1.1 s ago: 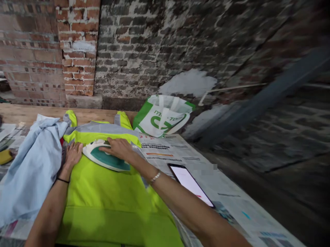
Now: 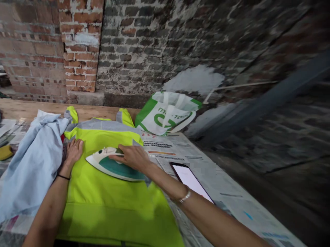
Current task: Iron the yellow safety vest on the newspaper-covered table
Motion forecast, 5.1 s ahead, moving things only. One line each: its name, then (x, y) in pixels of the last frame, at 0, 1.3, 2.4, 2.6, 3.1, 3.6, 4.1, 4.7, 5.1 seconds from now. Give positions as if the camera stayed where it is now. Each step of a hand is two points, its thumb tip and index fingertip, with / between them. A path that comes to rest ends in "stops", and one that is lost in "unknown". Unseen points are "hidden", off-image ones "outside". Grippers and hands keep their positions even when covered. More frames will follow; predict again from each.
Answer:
white and teal clothes iron: (115, 165) (114, 162) (112, 160) (106, 142) (108, 165) (109, 143) (113, 167) (110, 140) (112, 165)
right hand: (109, 155)/(120, 153) (108, 153)/(118, 149) (106, 151)/(115, 147) (100, 132)/(109, 131) (101, 157)/(111, 152) (104, 134)/(114, 132) (107, 157)/(118, 153) (106, 129)/(115, 129) (105, 157)/(116, 153)

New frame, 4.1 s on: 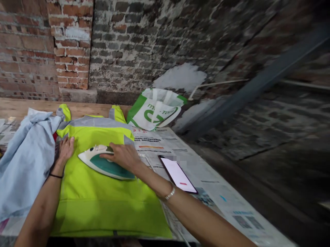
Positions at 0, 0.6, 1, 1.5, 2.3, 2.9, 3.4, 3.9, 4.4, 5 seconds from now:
white and teal clothes iron: (106, 163) (103, 137) (104, 161) (100, 145) (103, 162) (102, 141) (106, 169) (102, 138) (105, 170) (101, 137)
right hand: (100, 154)/(110, 150) (99, 126)/(108, 127) (98, 154)/(108, 149) (94, 134)/(104, 132) (97, 155)/(106, 149) (97, 133)/(105, 130) (103, 163)/(112, 157) (98, 126)/(107, 127) (102, 164)/(111, 157) (96, 126)/(106, 126)

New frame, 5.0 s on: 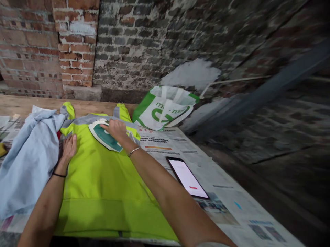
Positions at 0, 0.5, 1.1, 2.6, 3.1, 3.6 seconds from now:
white and teal clothes iron: (106, 136) (112, 172) (106, 134) (108, 159) (105, 136) (107, 171)
right hand: (101, 124)/(111, 125) (110, 168)/(120, 159) (104, 121)/(112, 124) (103, 150)/(113, 145) (100, 125)/(109, 125) (100, 163)/(111, 156)

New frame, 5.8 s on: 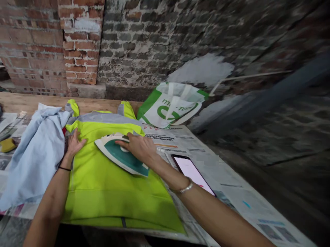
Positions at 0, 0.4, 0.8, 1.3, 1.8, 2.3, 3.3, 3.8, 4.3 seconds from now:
white and teal clothes iron: (122, 155) (116, 133) (121, 155) (114, 142) (115, 144) (120, 155) (119, 163) (113, 138) (120, 160)
right hand: (117, 141)/(128, 140) (112, 123)/(121, 123) (115, 144)/(126, 141) (111, 131)/(121, 130) (110, 134)/(119, 131) (114, 143)/(125, 140) (115, 151)/(124, 147) (109, 127)/(118, 126) (116, 148)/(126, 145)

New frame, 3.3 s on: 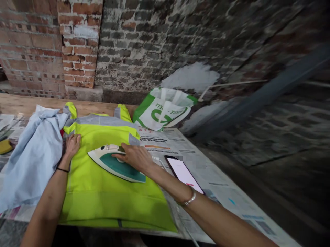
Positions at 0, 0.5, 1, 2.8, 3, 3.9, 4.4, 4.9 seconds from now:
white and teal clothes iron: (116, 164) (110, 139) (117, 161) (112, 134) (113, 133) (114, 147) (109, 140) (116, 167)
right hand: (112, 152)/(121, 149) (106, 129)/(115, 128) (113, 149)/(123, 146) (109, 126)/(116, 124) (111, 125)/(117, 123) (112, 139)/(118, 135) (107, 133)/(113, 131) (114, 161)/(122, 157)

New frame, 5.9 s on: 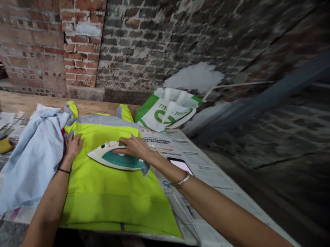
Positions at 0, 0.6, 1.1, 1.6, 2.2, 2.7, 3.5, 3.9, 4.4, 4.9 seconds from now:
white and teal clothes iron: (115, 157) (112, 143) (114, 138) (115, 152) (117, 157) (113, 141) (112, 141) (113, 146) (118, 171) (117, 167)
left hand: (82, 140)/(82, 137) (84, 142)/(81, 136) (79, 139)/(80, 135) (79, 139)/(80, 135) (79, 141)/(80, 135) (79, 140)/(80, 135) (78, 139)/(80, 134) (78, 139)/(80, 135) (79, 138)/(80, 135) (82, 130)/(80, 126)
right hand: (112, 148)/(121, 146) (107, 134)/(116, 133) (108, 127)/(118, 128) (111, 145)/(120, 143) (112, 148)/(122, 145) (108, 133)/(117, 132) (108, 131)/(117, 130) (108, 137)/(116, 135) (115, 164)/(123, 159) (114, 164)/(123, 157)

